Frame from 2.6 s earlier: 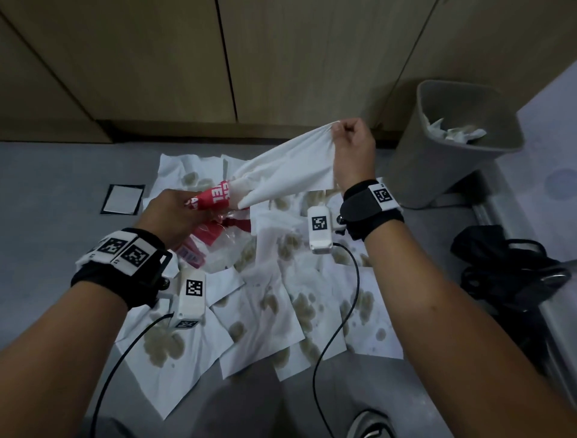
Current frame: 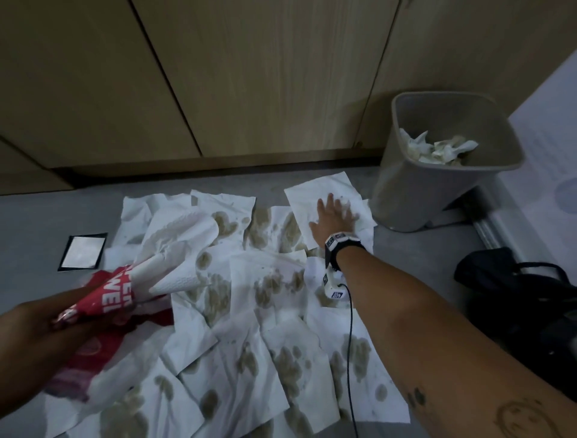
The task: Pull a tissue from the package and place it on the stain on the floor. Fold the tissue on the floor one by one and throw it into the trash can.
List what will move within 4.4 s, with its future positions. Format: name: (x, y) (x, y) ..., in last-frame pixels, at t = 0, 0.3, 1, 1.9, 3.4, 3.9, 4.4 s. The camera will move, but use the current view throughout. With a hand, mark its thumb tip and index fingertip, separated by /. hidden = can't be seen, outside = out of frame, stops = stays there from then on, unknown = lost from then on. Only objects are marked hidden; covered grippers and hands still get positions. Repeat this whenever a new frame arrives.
red plastic tissue package: hidden (101, 329) (119, 238) hidden hidden hidden hidden
right hand: (311, 223)/(320, 200) (290, 236)/(297, 216) (178, 221)/(173, 206) unknown

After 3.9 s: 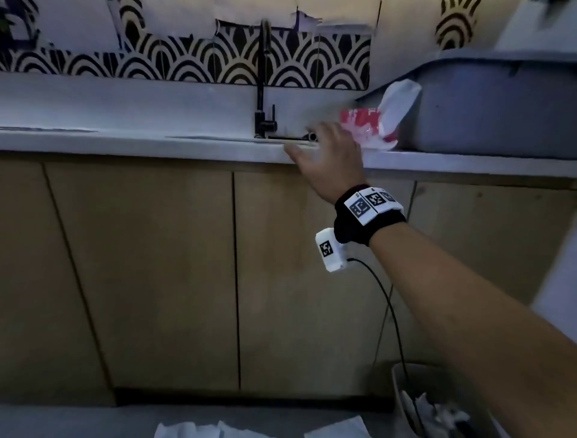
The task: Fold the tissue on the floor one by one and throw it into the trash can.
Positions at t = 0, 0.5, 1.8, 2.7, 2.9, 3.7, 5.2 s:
stained white tissue: (186, 431) (186, 431) (186, 431) outside outside outside outside

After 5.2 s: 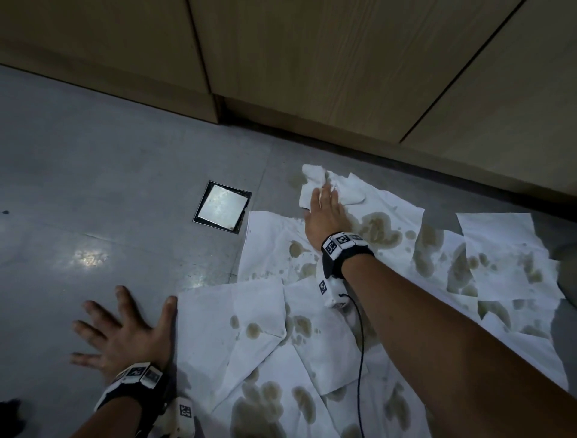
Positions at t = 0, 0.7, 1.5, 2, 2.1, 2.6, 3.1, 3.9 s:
stained white tissue: (326, 185) (305, 173) (312, 169) (327, 176) (309, 167) (322, 178) (312, 159) (293, 172)
right hand: (308, 213)/(318, 189) (274, 198)/(295, 176) (278, 185)/(302, 166) (312, 201)/(317, 173) (291, 190)/(299, 166) (291, 202)/(315, 182) (274, 176)/(302, 158) (264, 195)/(281, 174)

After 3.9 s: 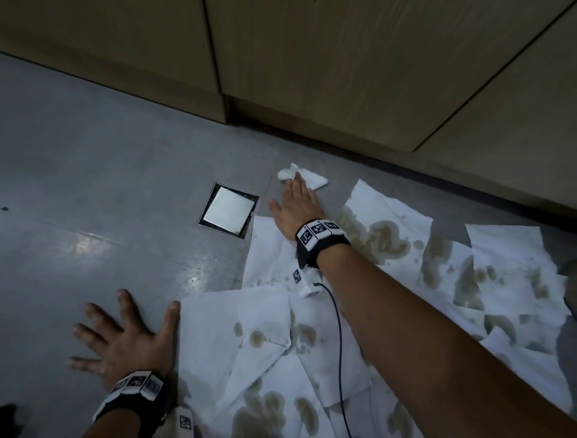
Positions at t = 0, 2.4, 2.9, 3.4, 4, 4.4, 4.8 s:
stained white tissue: (272, 253) (272, 253) (272, 253) (272, 253) (279, 250) (302, 240) (299, 246)

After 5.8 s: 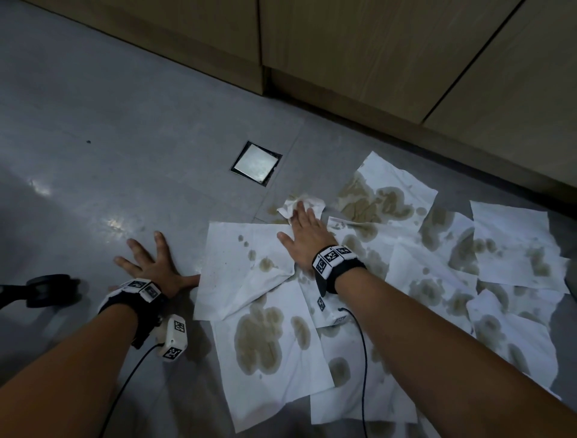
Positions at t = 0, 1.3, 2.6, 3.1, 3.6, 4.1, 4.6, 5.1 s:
stained white tissue: (301, 209) (300, 199) (307, 196) (286, 189) (305, 212) (318, 208) (313, 186) (331, 170)
right hand: (280, 234)/(294, 210) (272, 222)/(294, 202) (274, 222)/(300, 198) (251, 216)/(276, 191) (277, 244)/(299, 215) (288, 229)/(314, 207) (280, 207)/(307, 187) (301, 183)/(328, 167)

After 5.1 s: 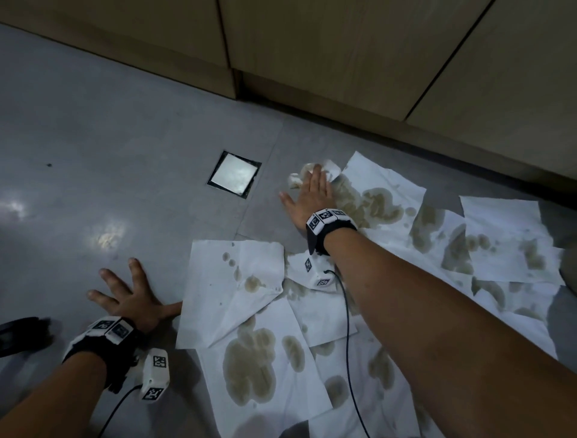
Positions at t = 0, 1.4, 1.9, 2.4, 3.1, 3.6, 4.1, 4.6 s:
stained white tissue: (314, 174) (289, 249) (269, 240) hidden hidden outside hidden hidden
right hand: (282, 193)/(310, 172) (268, 271)/(288, 243) (293, 237)/(280, 231) unknown

